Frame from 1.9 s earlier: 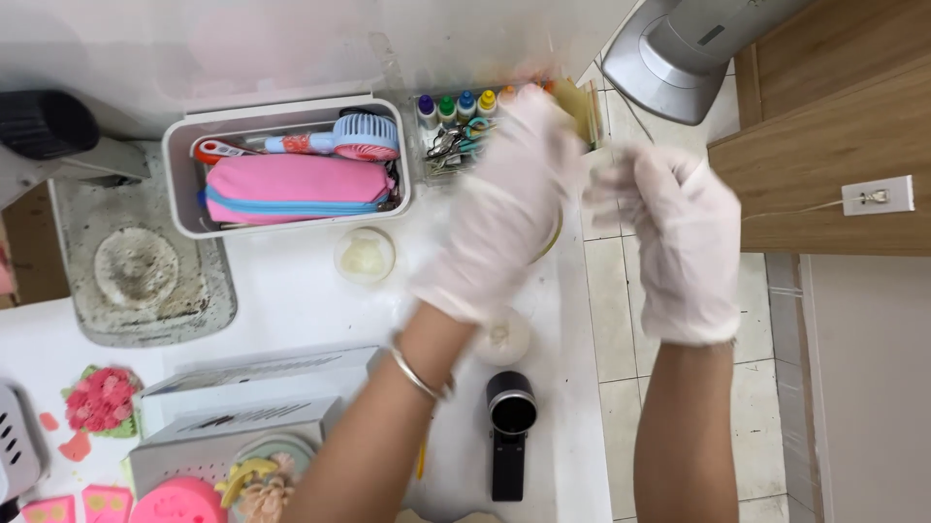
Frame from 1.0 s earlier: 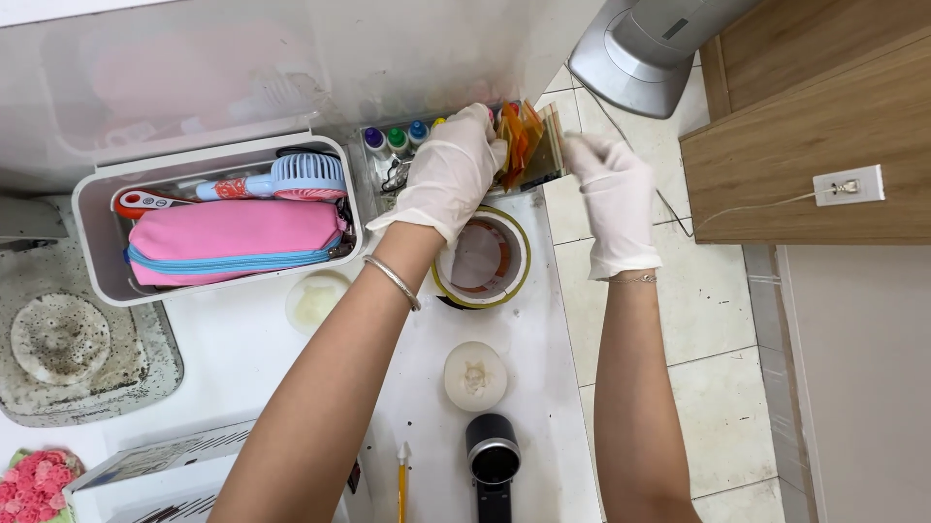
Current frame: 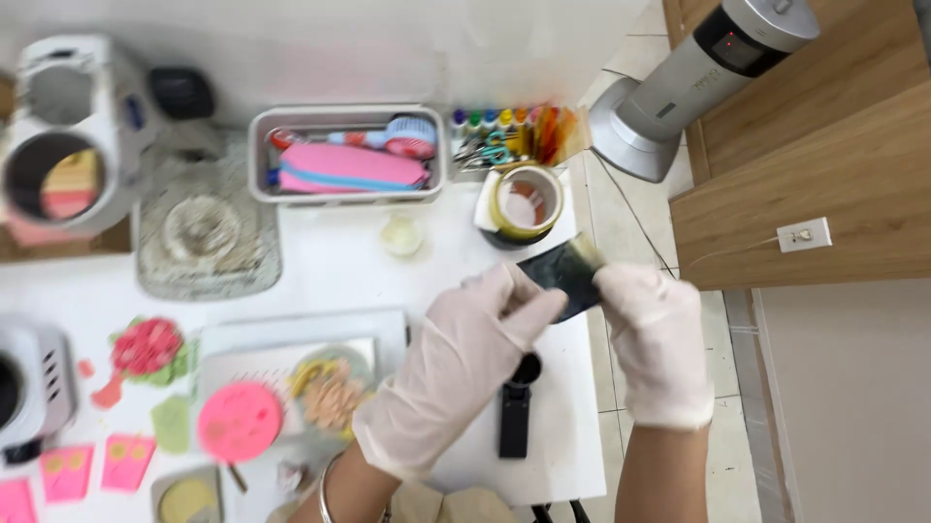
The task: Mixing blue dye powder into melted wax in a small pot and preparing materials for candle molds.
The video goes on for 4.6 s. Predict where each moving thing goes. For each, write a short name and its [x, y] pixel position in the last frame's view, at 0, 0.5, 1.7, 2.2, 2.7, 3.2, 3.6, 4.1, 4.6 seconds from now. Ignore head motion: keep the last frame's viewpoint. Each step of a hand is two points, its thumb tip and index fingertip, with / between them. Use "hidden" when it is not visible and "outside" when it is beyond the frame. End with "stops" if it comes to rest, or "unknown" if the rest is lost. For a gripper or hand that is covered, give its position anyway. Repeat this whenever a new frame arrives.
small plastic bag of dark blue dye: [561, 279] outside outside outside outside outside outside outside outside
left hand: [555, 304]/[535, 303] outside outside/[1, 519] outside outside outside outside outside outside
right hand: [612, 281]/[603, 275] outside outside/[5, 516] outside outside outside outside outside outside

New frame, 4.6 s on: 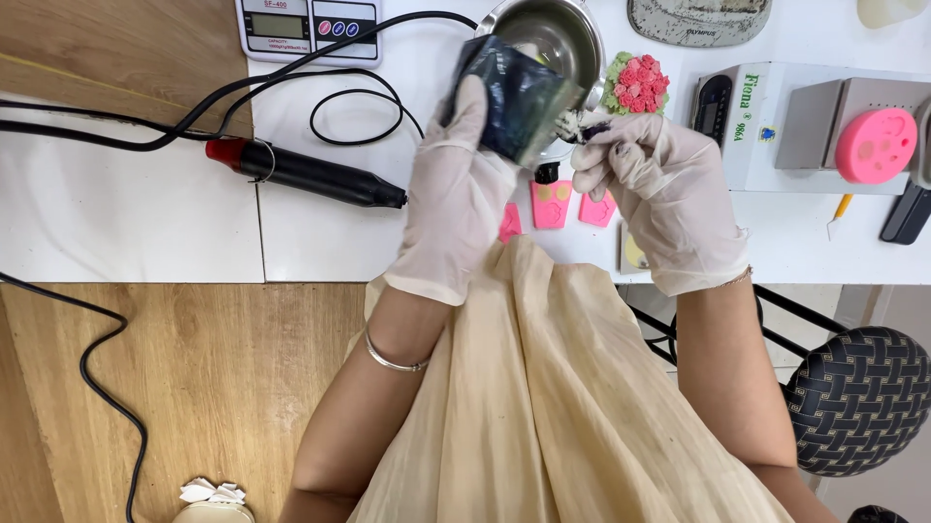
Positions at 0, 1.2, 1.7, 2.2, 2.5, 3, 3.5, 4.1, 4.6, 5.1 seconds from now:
small plastic bag of dark blue dye: [509, 100] [354, 140] [359, 143] [376, 141] [378, 112] [427, 112] [489, 101] [538, 121] [557, 114] [538, 113]
left hand: [466, 87]/[483, 61] [303, 138]/[325, 105] [313, 146]/[334, 117] [337, 141]/[357, 104] [360, 140]/[351, 115] [439, 144]/[331, 67] [509, 127]/[378, 64] [553, 92]/[539, 83] [559, 84]/[547, 80] [557, 105]/[557, 90]
right hand: [618, 147]/[600, 140] [570, 70]/[561, 53] [599, 62]/[585, 65] [613, 104]/[584, 68] [603, 90]/[583, 85] [628, 78]/[613, 71] [552, 86]/[602, 15] [551, 101]/outside [556, 103]/[595, 25] [566, 122]/[609, 37]

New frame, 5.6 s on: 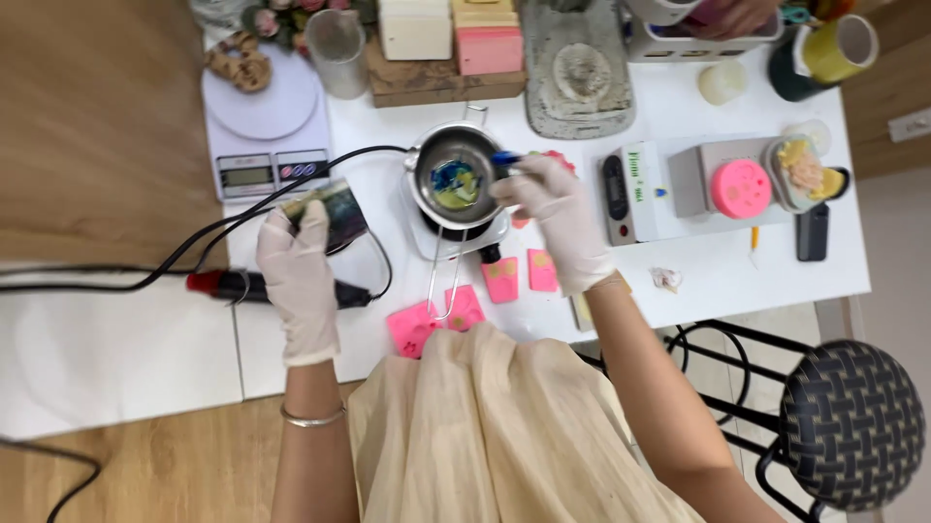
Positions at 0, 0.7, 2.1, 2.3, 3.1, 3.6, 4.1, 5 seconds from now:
small plastic bag of dark blue dye: [329, 216] [349, 231] stops
crumpled white tissue: [666, 279] hidden hidden [666, 259] [640, 229] [656, 247] [680, 245] [689, 236]
left hand: [316, 206]/[318, 205] [328, 262]/[299, 225] [675, 263]/[673, 256] [676, 266]/[661, 257] [642, 246]/[636, 227] [662, 248]/[650, 217] [690, 242]/[679, 228] [692, 238]/[693, 229]
right hand: [521, 179]/[514, 166] [549, 146]/[510, 184] [883, 263]/[806, 284] [849, 274]/[785, 291] [689, 259]/[665, 247] [657, 281]/[665, 268] [705, 278]/[687, 271] [750, 289]/[736, 288]

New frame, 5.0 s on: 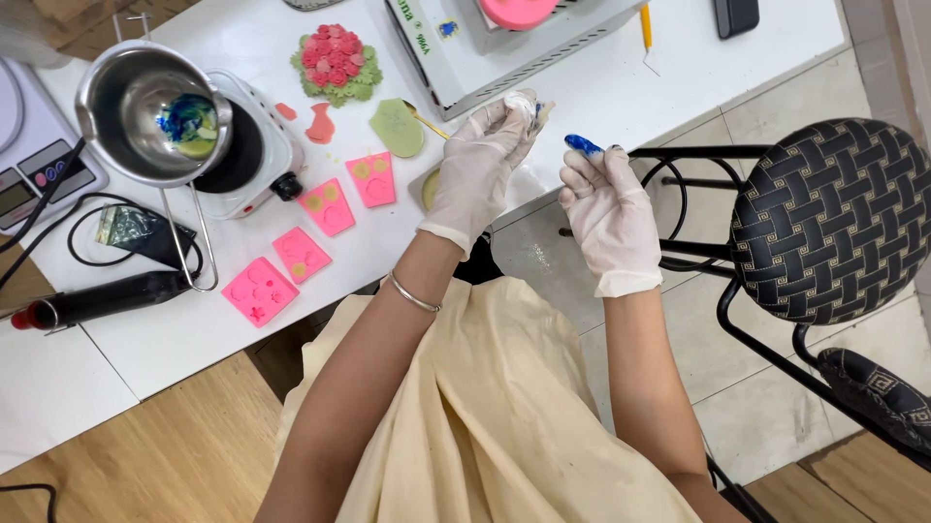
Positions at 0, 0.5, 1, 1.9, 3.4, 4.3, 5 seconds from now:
crumpled white tissue: [525, 108] [554, 125] [555, 143] [561, 170] [568, 135] [523, 132] [523, 132]
left hand: [516, 112]/[528, 96] [541, 137]/[541, 127] [565, 144]/[557, 140] [576, 162]/[578, 164] [558, 127]/[566, 120] [597, 239]/[589, 184] [539, 244]/[540, 240]
right hand: [616, 155]/[599, 160] [608, 152]/[598, 146] [569, 156]/[575, 157] [570, 185]/[579, 185] [635, 155]/[611, 164] [641, 134]/[598, 103] [567, 129]/[549, 116]

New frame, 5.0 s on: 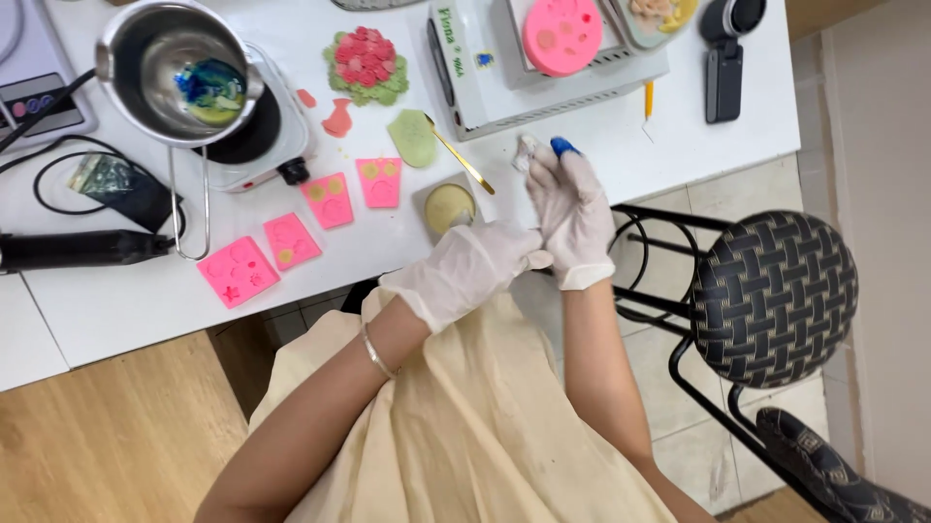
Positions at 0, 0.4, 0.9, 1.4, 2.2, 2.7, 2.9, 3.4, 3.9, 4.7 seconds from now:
thin gold stirring spoon: [460, 154] [460, 154] [453, 151] [180, 113] [170, 139] [167, 147] [174, 141] [172, 146] [161, 133] [169, 138]
small steel melting pot with wire handle: [179, 73] [179, 73] [179, 73] [191, 95] [190, 94] [189, 104] [188, 103] [191, 104] stops
left hand: [537, 264]/[538, 260] [312, 258]/[293, 272] [130, 235]/[113, 228] [222, 201]/[257, 218] [221, 204]/[240, 214] [220, 210]/[236, 213] [222, 210]/[239, 216] stops
right hand: [572, 162]/[557, 147] [481, 174]/[488, 170] [474, 158]/[485, 148] [215, 124]/[213, 111] [219, 163]/[215, 150] [212, 175]/[203, 151] [212, 169]/[212, 147] [219, 178]/[210, 157] [210, 175]/[199, 154] [205, 160]/[202, 140]

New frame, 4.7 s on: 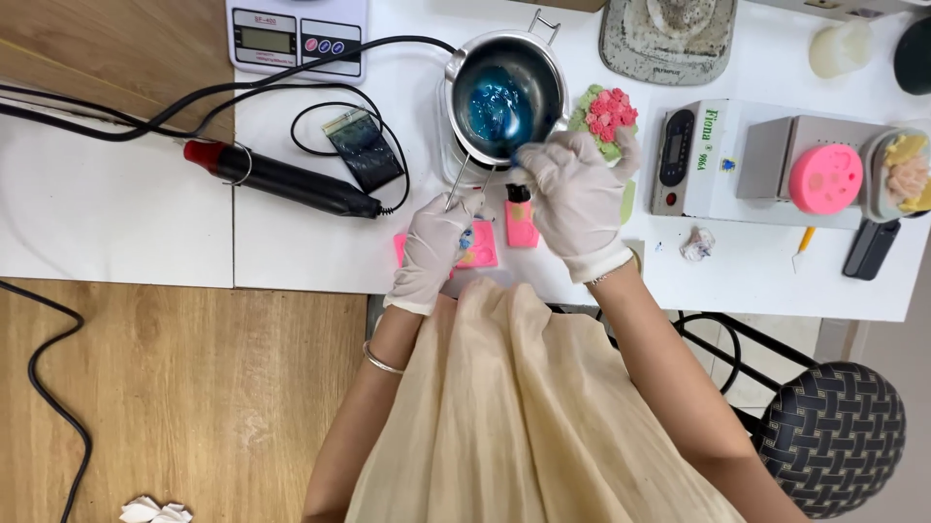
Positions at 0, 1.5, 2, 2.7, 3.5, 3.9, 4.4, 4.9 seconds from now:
thin gold stirring spoon: [512, 134] [503, 114] [509, 119] [514, 117] [507, 138] [510, 134] [508, 138] [515, 122]
left hand: [477, 197]/[478, 205] [485, 204]/[484, 213] [486, 208]/[484, 217] stops
right hand: [519, 161]/[526, 143] [505, 171]/[505, 154] [513, 168]/[512, 148] [516, 169]/[516, 147] [504, 181]/[508, 166] [516, 166]/[522, 153] [513, 186]/[513, 165] [529, 162]/[534, 146]

